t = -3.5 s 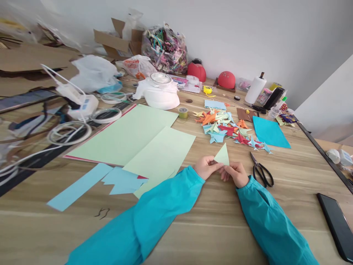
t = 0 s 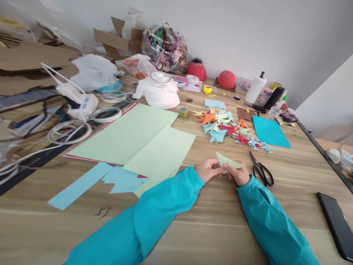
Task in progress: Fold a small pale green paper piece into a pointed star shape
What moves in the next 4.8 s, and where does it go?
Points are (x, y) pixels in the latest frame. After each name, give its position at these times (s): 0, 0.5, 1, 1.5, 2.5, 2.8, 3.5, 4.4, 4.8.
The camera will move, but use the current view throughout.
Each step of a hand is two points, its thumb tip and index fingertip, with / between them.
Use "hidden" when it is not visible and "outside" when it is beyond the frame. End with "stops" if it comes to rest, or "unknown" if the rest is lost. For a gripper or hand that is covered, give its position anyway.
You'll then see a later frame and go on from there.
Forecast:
small pale green folded paper: (227, 162) (224, 164) (225, 162) (221, 160) (220, 162) (220, 162) (220, 159) stops
left hand: (229, 170)/(225, 171) (229, 175)/(226, 175) (230, 172)/(225, 173) (225, 162)/(224, 162) (226, 163)/(224, 163) (225, 162)/(224, 162) (227, 164)/(222, 162) (227, 164)/(225, 170) (225, 162)/(222, 171)
right hand: (223, 165)/(227, 175) (226, 161)/(226, 170) (230, 158)/(227, 166) (225, 162)/(223, 168) (225, 161)/(222, 165) (225, 161)/(222, 165) stops

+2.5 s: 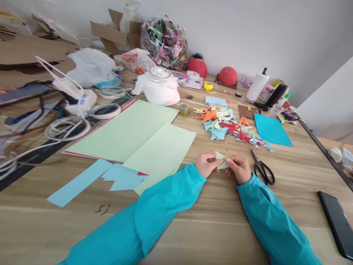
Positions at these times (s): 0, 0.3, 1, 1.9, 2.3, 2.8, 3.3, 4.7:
left hand: (227, 161)/(225, 161) (226, 160)/(225, 160) (228, 163)/(223, 160) (228, 163)/(226, 168) (226, 160)/(223, 169) (225, 157)/(223, 165) (226, 156)/(223, 165) (229, 161)/(233, 164)
right hand: (227, 159)/(223, 163) (226, 159)/(222, 163) (225, 160)/(222, 162) (226, 160)/(223, 161) (225, 160)/(223, 160) (226, 157)/(226, 164) (231, 155)/(228, 163) (221, 169)/(220, 173)

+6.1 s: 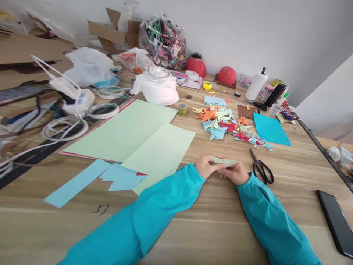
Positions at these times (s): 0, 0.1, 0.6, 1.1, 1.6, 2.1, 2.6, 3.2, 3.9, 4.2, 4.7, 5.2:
small pale green folded paper: (224, 161) (224, 161) (223, 162) (223, 164) (228, 157) (227, 160) (227, 160) (217, 163) (220, 164) (222, 159) (224, 160) (230, 163)
left hand: (228, 165)/(228, 162) (227, 165)/(228, 162) (228, 166)/(229, 162) (228, 169)/(228, 165) (226, 163)/(226, 151) (225, 158)/(228, 152) (224, 156)/(229, 153) (215, 156)/(223, 155) (222, 160)/(224, 154) (223, 164)/(225, 151) (224, 163)/(226, 150) (226, 170)/(229, 153)
right hand: (217, 172)/(219, 175) (217, 172)/(218, 175) (219, 167)/(220, 174) (220, 166)/(219, 172) (223, 160)/(221, 164) (224, 161)/(220, 160) (224, 160)/(222, 163) (224, 162)/(220, 157) (222, 164)/(221, 155) (225, 163)/(222, 157) (228, 161)/(224, 156) (229, 164)/(226, 155)

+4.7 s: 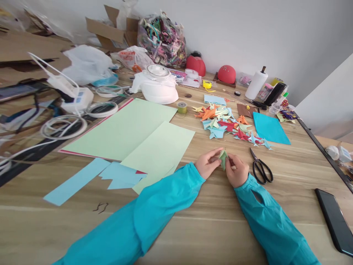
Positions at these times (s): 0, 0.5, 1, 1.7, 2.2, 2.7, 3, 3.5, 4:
small pale green folded paper: (223, 159) (229, 162) (227, 168) (226, 166) (222, 157) (220, 162) stops
left hand: (223, 161)/(225, 149) (225, 169)/(229, 152) (227, 161)/(228, 159) (225, 161)/(227, 157) (221, 156)/(224, 152) (222, 155)/(225, 156) (222, 155)/(224, 157) (222, 155)/(221, 156) (226, 163)/(224, 164)
right hand: (227, 160)/(224, 155) (229, 162)/(226, 154) (227, 164)/(224, 156) (226, 162)/(228, 151) (226, 160)/(225, 156) (226, 160)/(224, 162) (225, 161)/(224, 163) (225, 160)/(224, 165) (224, 160)/(224, 158)

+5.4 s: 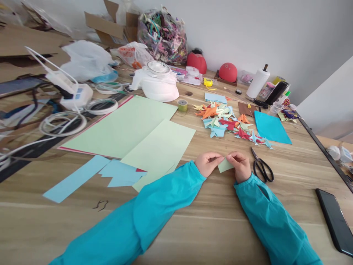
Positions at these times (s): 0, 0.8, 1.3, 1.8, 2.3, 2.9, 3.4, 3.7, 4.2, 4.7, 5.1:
small pale green folded paper: (225, 165) (226, 163) (225, 159) (224, 161) (223, 161) (221, 157) (218, 164) (215, 164) (217, 156) (220, 162) (223, 158)
left hand: (226, 158)/(226, 161) (225, 158)/(223, 158) (224, 157)/(224, 156) (223, 159)/(225, 159) (224, 160)/(222, 161) (221, 153)/(217, 155) (225, 159)/(224, 160) (222, 155)/(220, 158) (222, 154)/(221, 148) (227, 163)/(223, 160) (227, 162)/(223, 157)
right hand: (227, 157)/(228, 159) (229, 154)/(230, 157) (226, 159)/(228, 157) (224, 161)/(226, 159) (225, 160)/(227, 159) (227, 156)/(228, 155) (221, 161)/(221, 161) (219, 164)/(221, 166) (224, 157)/(225, 165) (224, 158)/(225, 161) (228, 154)/(229, 156)

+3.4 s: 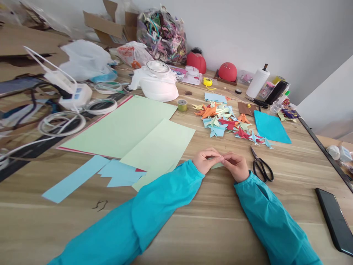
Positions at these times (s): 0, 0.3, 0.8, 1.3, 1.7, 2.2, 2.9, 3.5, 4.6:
small pale green folded paper: (218, 164) (215, 163) (217, 156) (220, 162) (223, 158) (226, 155) (225, 158) (222, 150) (223, 150)
left hand: (225, 158)/(224, 159) (222, 155)/(220, 158) (222, 154)/(220, 147) (226, 163)/(223, 160) (227, 162)/(223, 157) (220, 151)/(218, 149) (224, 161)/(227, 159) (222, 153)/(222, 151) (223, 154)/(222, 152)
right hand: (221, 161)/(220, 160) (219, 163)/(220, 166) (224, 157)/(225, 164) (223, 158)/(225, 160) (228, 153)/(229, 156) (232, 151)/(232, 154) (229, 152)/(229, 155) stops

